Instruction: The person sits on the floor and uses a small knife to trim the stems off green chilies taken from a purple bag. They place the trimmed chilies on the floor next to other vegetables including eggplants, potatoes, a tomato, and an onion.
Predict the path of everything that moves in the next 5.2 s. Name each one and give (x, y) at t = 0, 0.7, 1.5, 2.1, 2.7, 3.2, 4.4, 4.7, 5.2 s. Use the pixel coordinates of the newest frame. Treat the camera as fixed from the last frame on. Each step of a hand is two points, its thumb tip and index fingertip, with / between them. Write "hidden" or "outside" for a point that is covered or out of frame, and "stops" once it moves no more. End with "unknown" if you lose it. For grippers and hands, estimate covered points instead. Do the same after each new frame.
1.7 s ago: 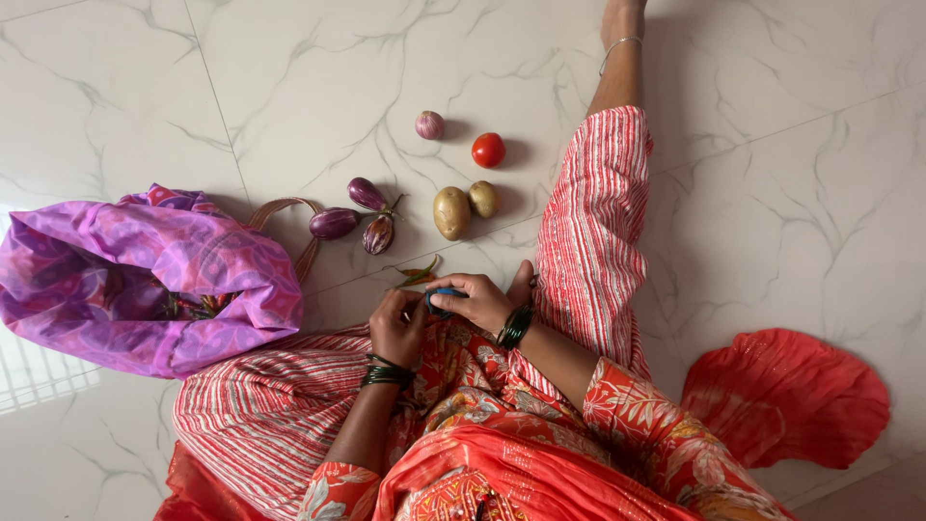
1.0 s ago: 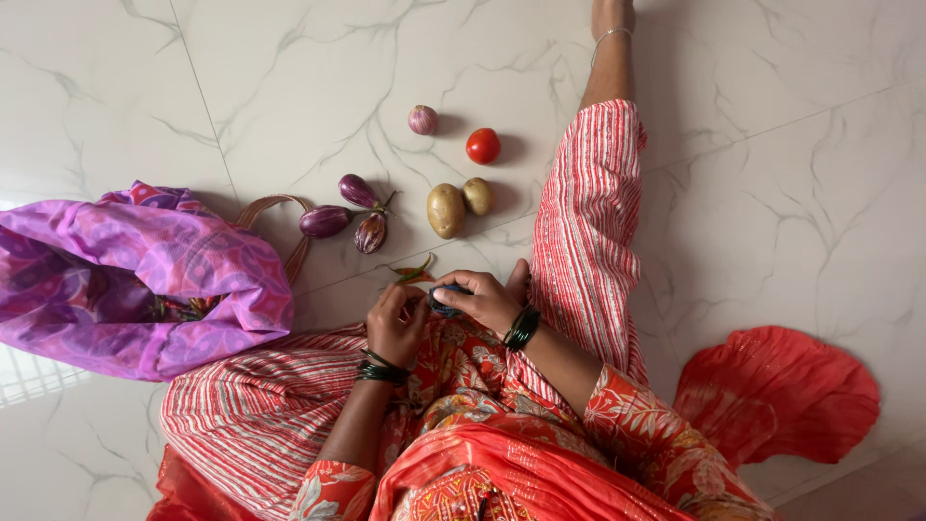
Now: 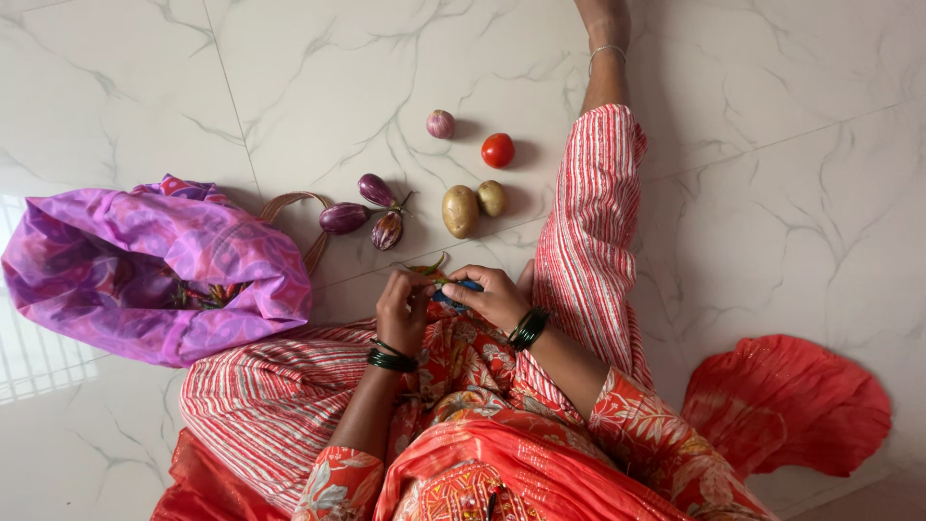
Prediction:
small blue cloth: (457, 294) (457, 280) (464, 272) (459, 266) (457, 263) (443, 266) stops
green chili: (438, 284) (418, 271) (400, 260) hidden hidden hidden hidden hidden hidden
green chili: hidden hidden hidden hidden hidden hidden hidden (172, 253) (152, 253)
left hand: (431, 287)/(426, 283) (436, 283)/(433, 277) (401, 257)/(399, 258) (328, 234)/(324, 228) (202, 266)/(206, 259) (180, 227)/(152, 232) (204, 244)/(180, 251) (177, 256)/(166, 256) (195, 244)/(186, 243)
right hand: (447, 289)/(445, 285) (449, 279)/(444, 267) (460, 266)/(461, 259) (456, 261)/(454, 254) (451, 261)/(448, 253) (439, 265)/(436, 257) stops

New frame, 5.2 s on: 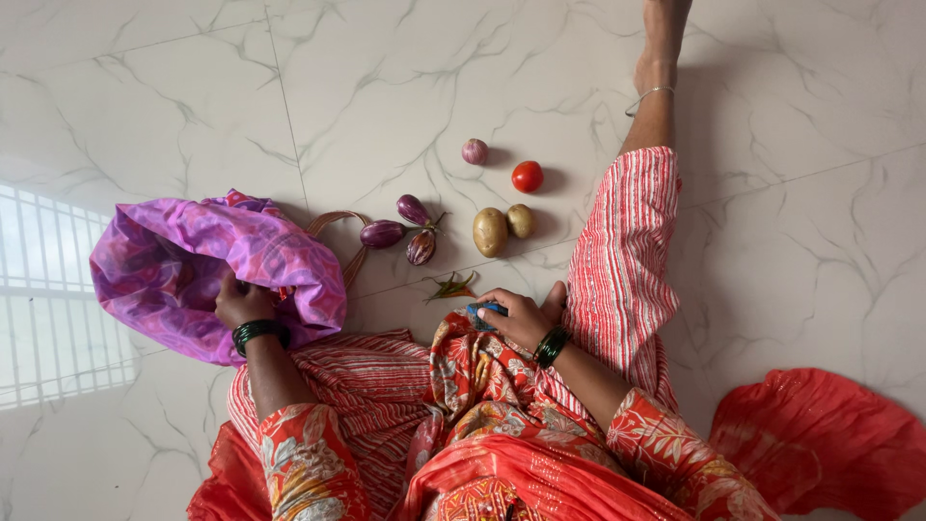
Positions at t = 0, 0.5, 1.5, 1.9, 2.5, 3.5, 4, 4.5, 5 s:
small blue cloth: (485, 316) (484, 314) (470, 338) (472, 345) (469, 340) (470, 334) (469, 328) (471, 338) (469, 326)
green chili: (213, 284) (194, 285) (447, 320) hidden hidden hidden hidden hidden (446, 314)
left hand: (251, 275)/(243, 274) (196, 292)/(186, 291) (450, 333)/(452, 321) (456, 332)/(452, 327) (450, 334)/(450, 325) (449, 335)/(449, 325) (449, 324)/(447, 322) (451, 331)/(453, 327) (433, 317)/(429, 314)
right hand: (480, 313)/(480, 304) (482, 309)/(478, 303) (466, 332)/(453, 317) (468, 321)/(462, 331) (460, 333)/(451, 324) (460, 328)/(452, 321) (461, 325)/(455, 315) (462, 331)/(456, 323) (462, 319)/(459, 310)

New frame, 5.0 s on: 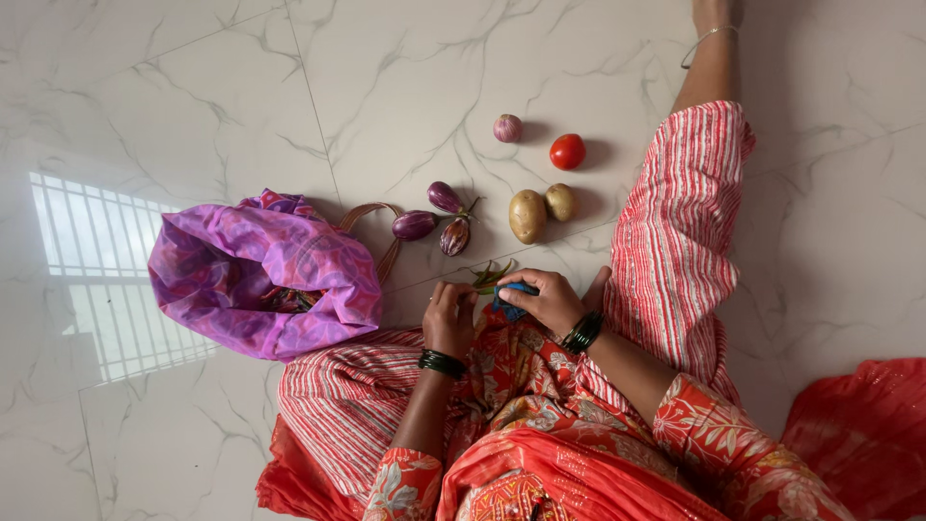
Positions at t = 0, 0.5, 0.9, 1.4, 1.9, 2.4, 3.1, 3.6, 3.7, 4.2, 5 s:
left hand: (473, 294)/(469, 291) (489, 303)/(490, 295) (478, 292)/(474, 290) (488, 307)/(491, 300) (483, 296)/(482, 292) (501, 305)/(493, 300) (502, 306)/(494, 304) (491, 304)/(492, 295) (491, 300)/(488, 294) (494, 306)/(492, 301) (488, 298)/(485, 295)

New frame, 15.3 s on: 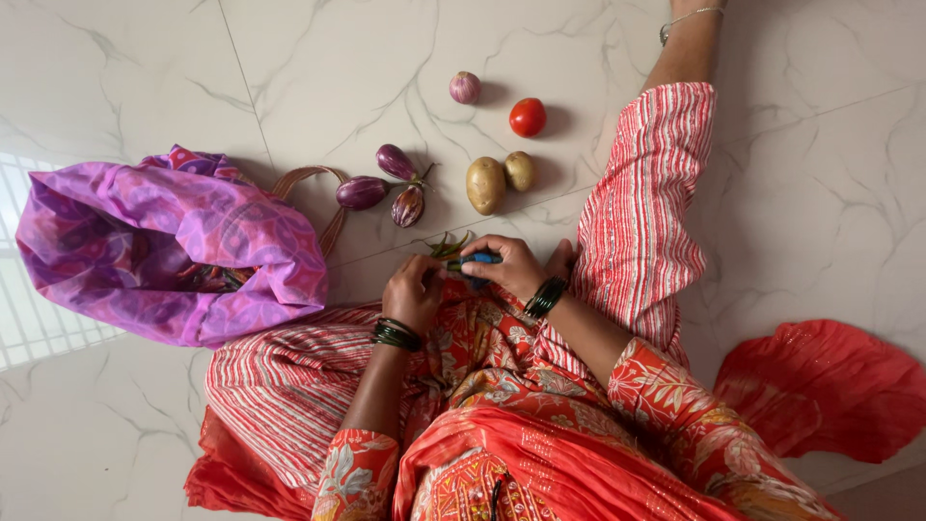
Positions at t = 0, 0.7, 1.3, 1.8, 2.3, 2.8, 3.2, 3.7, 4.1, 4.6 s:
small blue cloth: (479, 268) (510, 242) (507, 243) (503, 241) (493, 236) (491, 236) (495, 233) stops
green chili: (453, 266) (445, 247) hidden hidden hidden hidden hidden hidden hidden hidden
left hand: (443, 271)/(436, 267) (434, 255)/(430, 244) (197, 283)/(190, 279) (245, 280)/(236, 282) (224, 296)/(215, 296) (249, 266)/(231, 251) (197, 255)/(171, 251) (259, 253)/(236, 264) (258, 256)/(246, 259) (255, 227)/(247, 213)
right hand: (467, 270)/(465, 256) (504, 236)/(505, 222) (502, 235)/(503, 219) (496, 233)/(495, 219) (487, 226)/(485, 215) (486, 225)/(484, 214) (489, 222)/(487, 211) (486, 224)/(485, 214) (487, 225)/(485, 214) (494, 214)/(490, 206)

